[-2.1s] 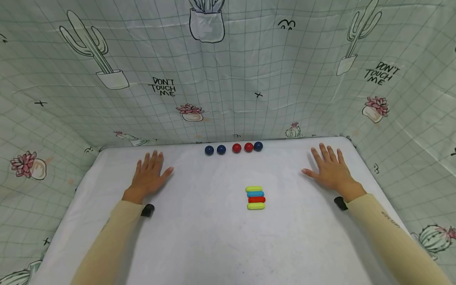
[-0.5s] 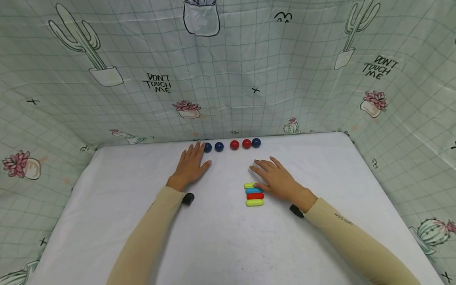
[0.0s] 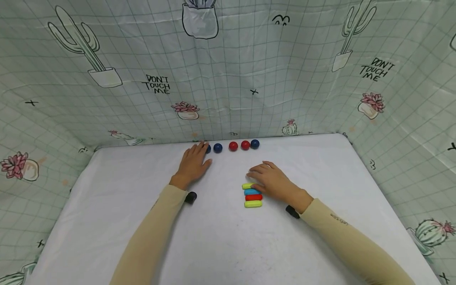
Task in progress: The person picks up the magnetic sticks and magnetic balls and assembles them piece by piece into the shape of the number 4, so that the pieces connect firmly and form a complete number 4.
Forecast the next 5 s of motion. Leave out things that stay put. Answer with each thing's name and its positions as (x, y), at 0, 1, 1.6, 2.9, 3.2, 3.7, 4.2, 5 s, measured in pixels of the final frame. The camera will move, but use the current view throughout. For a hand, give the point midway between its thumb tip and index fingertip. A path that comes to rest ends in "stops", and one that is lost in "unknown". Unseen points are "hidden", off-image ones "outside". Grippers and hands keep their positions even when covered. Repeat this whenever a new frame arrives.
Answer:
dark blue magnetic ball: (208, 149) (207, 154) (205, 168) (214, 186) (212, 186) (205, 186) stops
yellow magnetic stick: (249, 186) (248, 184) (245, 179) (226, 184) (224, 184) (219, 184) (216, 185) (215, 183)
dark blue magnetic ball: (255, 144) (255, 144) (255, 144) (255, 144) (255, 144) (254, 145) (253, 145) (249, 161)
left hand: (211, 151) (210, 154) (209, 168) (218, 186) (216, 186) (209, 186) stops
right hand: (251, 181) (252, 182) (250, 179) (230, 183) (230, 179) (249, 150) (254, 146) (249, 162)

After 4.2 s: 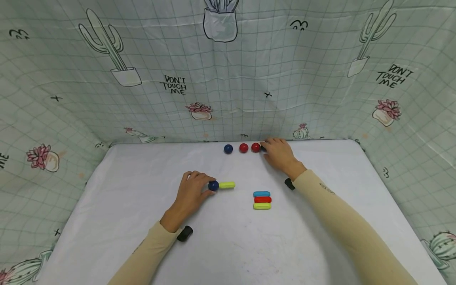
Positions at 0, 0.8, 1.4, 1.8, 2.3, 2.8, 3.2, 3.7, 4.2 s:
yellow magnetic stick: (227, 185) (226, 183) (228, 182) (229, 183) (226, 185) (225, 189) (223, 191) (221, 192) (217, 194)
dark blue magnetic ball: (264, 147) (259, 163) (244, 179) (241, 181) (239, 185) (237, 190) (235, 194) (233, 198) (226, 203)
right hand: (264, 149) (259, 164) (244, 180) (241, 182) (239, 185) (236, 190) (234, 194) (232, 197) (227, 202)

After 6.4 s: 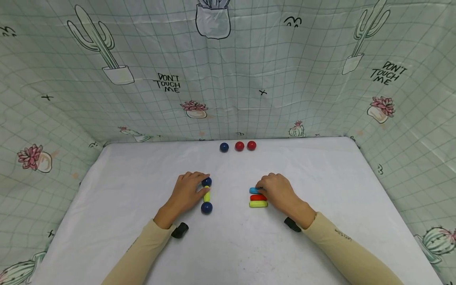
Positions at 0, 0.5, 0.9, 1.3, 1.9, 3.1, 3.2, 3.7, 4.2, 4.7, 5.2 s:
light blue magnetic stick: (256, 191) (257, 190) (256, 189) (242, 192) (224, 204) (218, 208) (218, 208) (217, 208) stops
left hand: (212, 182) (211, 182) (211, 182) (211, 182) (211, 182) (211, 185) (210, 189) (211, 206) (210, 207) (209, 206) (208, 203)
right hand: (258, 190) (260, 190) (260, 189) (247, 192) (228, 202) (222, 206) (222, 206) (222, 206) (234, 192) (250, 172) (253, 154)

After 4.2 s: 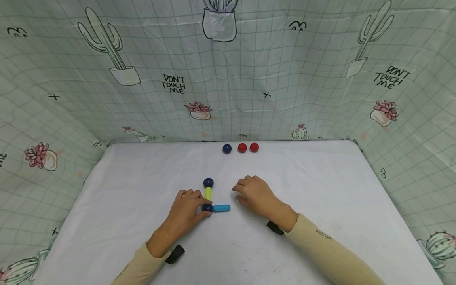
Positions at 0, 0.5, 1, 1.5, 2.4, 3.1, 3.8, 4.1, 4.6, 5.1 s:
red magnetic ball: (254, 147) (254, 147) (254, 147) (254, 147) (255, 151) (249, 166) (240, 192) (238, 197) (234, 204) (233, 205)
right hand: (237, 193) (252, 174) (256, 156) (255, 151) (255, 151) (251, 167) (241, 192) (239, 197) (235, 204) (234, 205)

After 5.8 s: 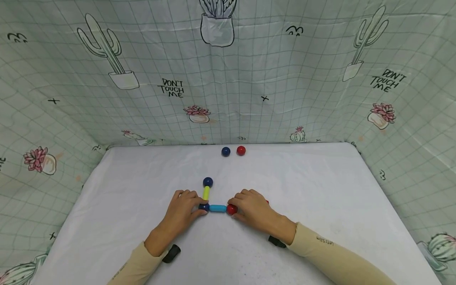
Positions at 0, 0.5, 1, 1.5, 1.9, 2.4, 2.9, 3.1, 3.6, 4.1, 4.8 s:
red magnetic stick: hidden hidden hidden (259, 198) (262, 197) (254, 189) (247, 190) (243, 190) (237, 191) (234, 191) (233, 196)
right hand: (233, 209) (235, 203) (252, 195) (258, 198) (261, 197) (254, 188) (244, 185) (242, 185) (237, 184) (235, 184) (234, 189)

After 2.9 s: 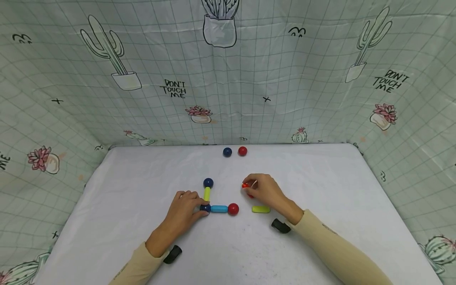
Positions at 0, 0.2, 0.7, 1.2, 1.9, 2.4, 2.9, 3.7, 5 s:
red magnetic stick: (248, 191) (244, 190) (238, 191) (235, 191) (234, 196) stops
left hand: (210, 207) (210, 207) (210, 207) (210, 207) (210, 207) (210, 207) (210, 208) (212, 207) (236, 208)
right hand: (246, 186) (243, 186) (239, 185) (236, 185) (235, 190) (235, 190) (236, 190) (241, 187) (253, 154)

